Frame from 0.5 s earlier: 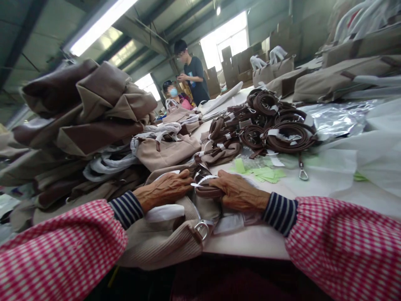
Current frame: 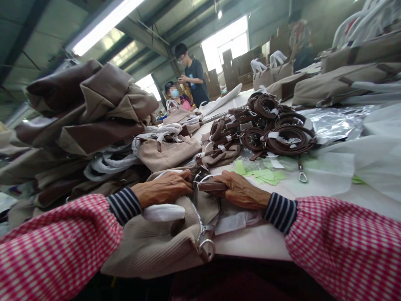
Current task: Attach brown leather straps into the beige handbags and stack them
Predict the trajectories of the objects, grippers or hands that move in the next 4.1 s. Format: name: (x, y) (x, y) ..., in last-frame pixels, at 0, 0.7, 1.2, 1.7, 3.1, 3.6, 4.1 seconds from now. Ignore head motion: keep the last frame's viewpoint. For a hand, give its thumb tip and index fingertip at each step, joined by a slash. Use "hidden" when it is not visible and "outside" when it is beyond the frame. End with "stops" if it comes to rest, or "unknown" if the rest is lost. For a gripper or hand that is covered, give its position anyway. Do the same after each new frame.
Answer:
beige handbag with wrapped handles: (166, 230) (167, 238) (165, 240) (188, 231) (173, 212) hidden hidden
left hand: (184, 197)/(186, 200) (190, 195)/(182, 199) (193, 194)/(184, 197) (210, 188)/(208, 187) (150, 203)/(150, 206) (186, 177)/(187, 187) (219, 189)/(211, 183)
right hand: (220, 192)/(213, 192) (189, 219)/(190, 214) (188, 228)/(187, 228) (226, 199)/(231, 207) (212, 204)/(226, 209) unknown

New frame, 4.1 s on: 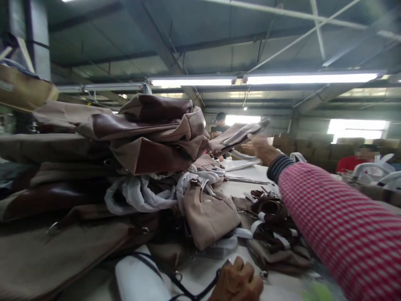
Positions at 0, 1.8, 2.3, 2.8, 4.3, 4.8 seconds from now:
beige handbag with wrapped handles: (210, 214) (217, 213) (258, 200) (343, 285) outside outside

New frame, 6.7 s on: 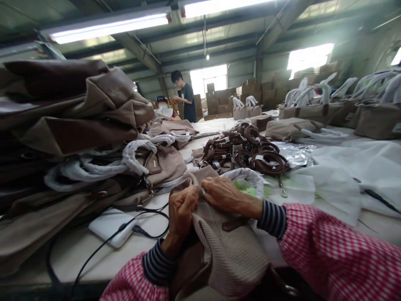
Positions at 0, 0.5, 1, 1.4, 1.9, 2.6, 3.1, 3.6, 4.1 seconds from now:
beige handbag with wrapped handles: (219, 242) (220, 233) (223, 233) (218, 238) (217, 237) (218, 239) (216, 241) (219, 248) (208, 235)
right hand: (206, 193)/(206, 192) (199, 192)/(201, 190) (202, 188)/(203, 189) (226, 226)/(229, 237) (254, 188)/(255, 183) (230, 197)/(227, 186) (211, 203)/(199, 209) (213, 221)/(198, 218) (224, 216)/(221, 222)

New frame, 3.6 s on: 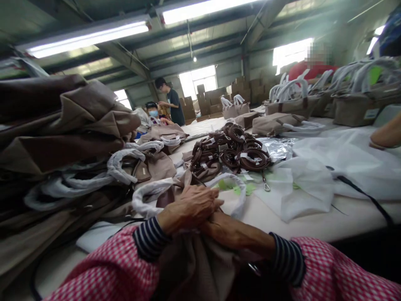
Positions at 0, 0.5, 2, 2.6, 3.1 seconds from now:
beige handbag with wrapped handles: (200, 249) (193, 238) (194, 240) (198, 234) (197, 235)
left hand: (214, 192)/(213, 194) (184, 215)/(184, 226) (170, 204)/(169, 220) (171, 204)/(171, 222) (175, 204)/(172, 221)
right hand: (196, 224)/(182, 222) (210, 216)/(209, 223) (185, 218)/(188, 207) (187, 202)/(185, 200) (185, 201)/(183, 200)

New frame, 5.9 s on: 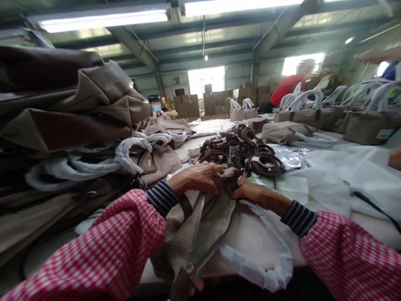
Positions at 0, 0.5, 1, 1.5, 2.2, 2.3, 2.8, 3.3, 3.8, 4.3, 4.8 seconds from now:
beige handbag with wrapped handles: (200, 226) (187, 252) (187, 245) (186, 256) (179, 251) (179, 250) (186, 249) (189, 246) (191, 245) (195, 243) (194, 242)
left hand: (211, 189)/(222, 176) (196, 178)/(207, 171) (189, 191)/(198, 197) (221, 203)/(222, 204) (200, 202)/(196, 207) (200, 199)/(195, 206) (198, 195)/(196, 200) (199, 192)/(197, 196) (196, 189)/(194, 197) (197, 189)/(194, 197) (193, 186)/(192, 196)
right hand: (230, 200)/(235, 197) (210, 198)/(218, 197) (214, 195)/(214, 196) unknown

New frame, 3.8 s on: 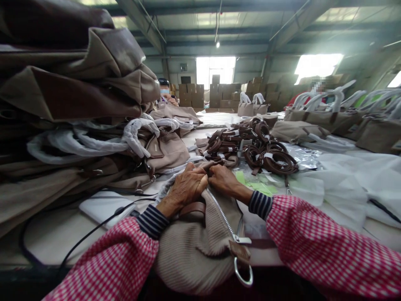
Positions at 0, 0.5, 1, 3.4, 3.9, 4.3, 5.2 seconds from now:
left hand: (206, 179)/(203, 186) (207, 178)/(203, 187) (204, 175)/(201, 185) (202, 172)/(202, 185) (205, 177)/(204, 185) (226, 197)/(214, 199) (214, 191)/(206, 202)
right hand: (210, 178)/(210, 178) (209, 178)/(208, 180) (207, 180)/(206, 180) (211, 179)/(210, 178) (220, 204)/(225, 208) (217, 200)/(215, 206) (214, 199)/(210, 196)

